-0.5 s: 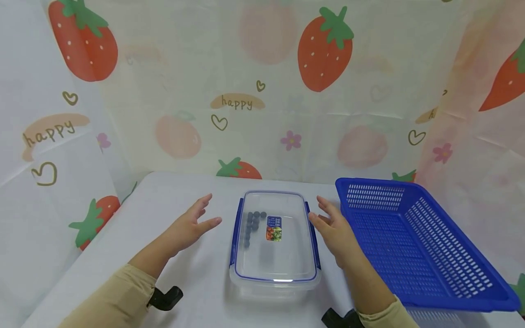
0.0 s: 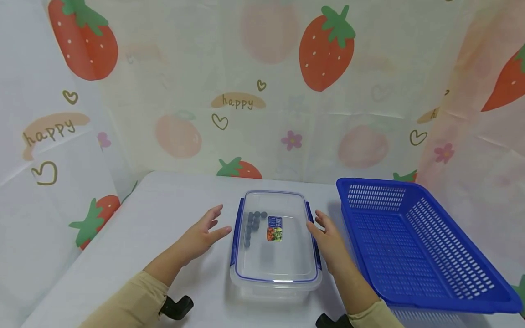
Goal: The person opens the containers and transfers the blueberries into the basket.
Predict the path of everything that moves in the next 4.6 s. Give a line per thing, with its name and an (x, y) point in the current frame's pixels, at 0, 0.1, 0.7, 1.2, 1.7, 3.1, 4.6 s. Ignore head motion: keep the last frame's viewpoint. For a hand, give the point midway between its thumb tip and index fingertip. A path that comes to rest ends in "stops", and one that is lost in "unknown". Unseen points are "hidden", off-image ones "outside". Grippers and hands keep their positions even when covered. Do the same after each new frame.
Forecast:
left hand: (228, 213) (230, 214) (241, 221) (239, 220) (237, 220) (232, 222) (241, 225)

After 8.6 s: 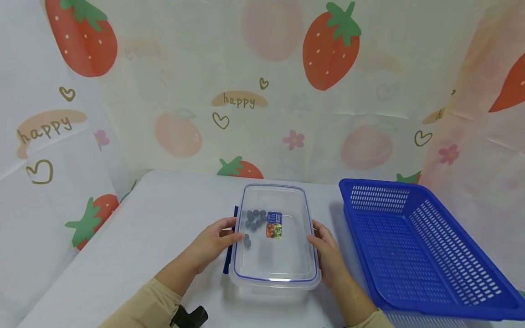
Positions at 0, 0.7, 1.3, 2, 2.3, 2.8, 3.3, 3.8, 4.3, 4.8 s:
clear plastic lid with blue trim: (275, 230) (275, 228) (270, 220) (225, 206) (200, 203) (167, 213) (161, 230) (170, 239) stops
left hand: (242, 222) (240, 222) (234, 217) (190, 205) (165, 204) (136, 214) (134, 228) (142, 238) stops
right hand: (302, 222) (305, 219) (303, 212) (263, 212) (240, 213) (205, 224) (191, 246) (197, 249) (196, 251) (192, 248)

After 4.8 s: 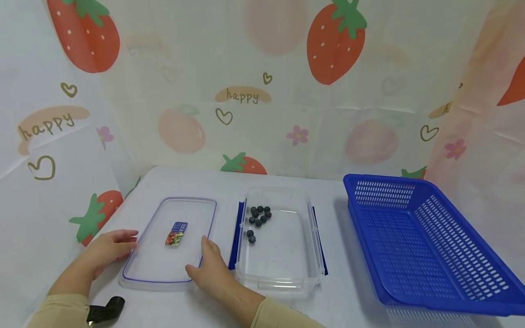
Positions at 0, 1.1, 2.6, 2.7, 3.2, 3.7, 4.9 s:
left hand: (145, 234) (159, 189) (258, 229) (260, 232) (261, 241) (260, 242) unknown
right hand: (196, 244) (211, 186) (292, 174) (294, 173) (296, 177) (291, 178) (253, 195)

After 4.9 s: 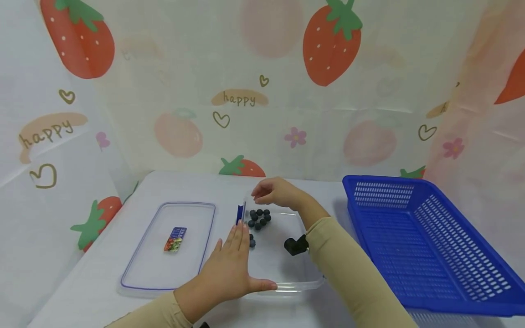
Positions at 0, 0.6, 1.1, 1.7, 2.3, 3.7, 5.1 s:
blueberry: hidden hidden hidden (262, 228) (260, 228) (305, 179) (395, 203)
right hand: (251, 197) (256, 211) (259, 217) (261, 224) (262, 222) (299, 180) (384, 202)

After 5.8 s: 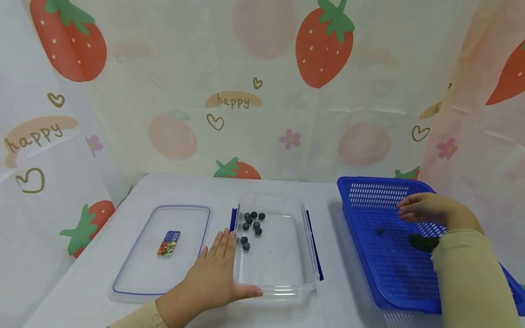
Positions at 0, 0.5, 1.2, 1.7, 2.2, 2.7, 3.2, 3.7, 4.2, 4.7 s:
right hand: (386, 207) (381, 197) (338, 177) (301, 176) (267, 187) (247, 202) (252, 216) (255, 220) (258, 224) (257, 228)

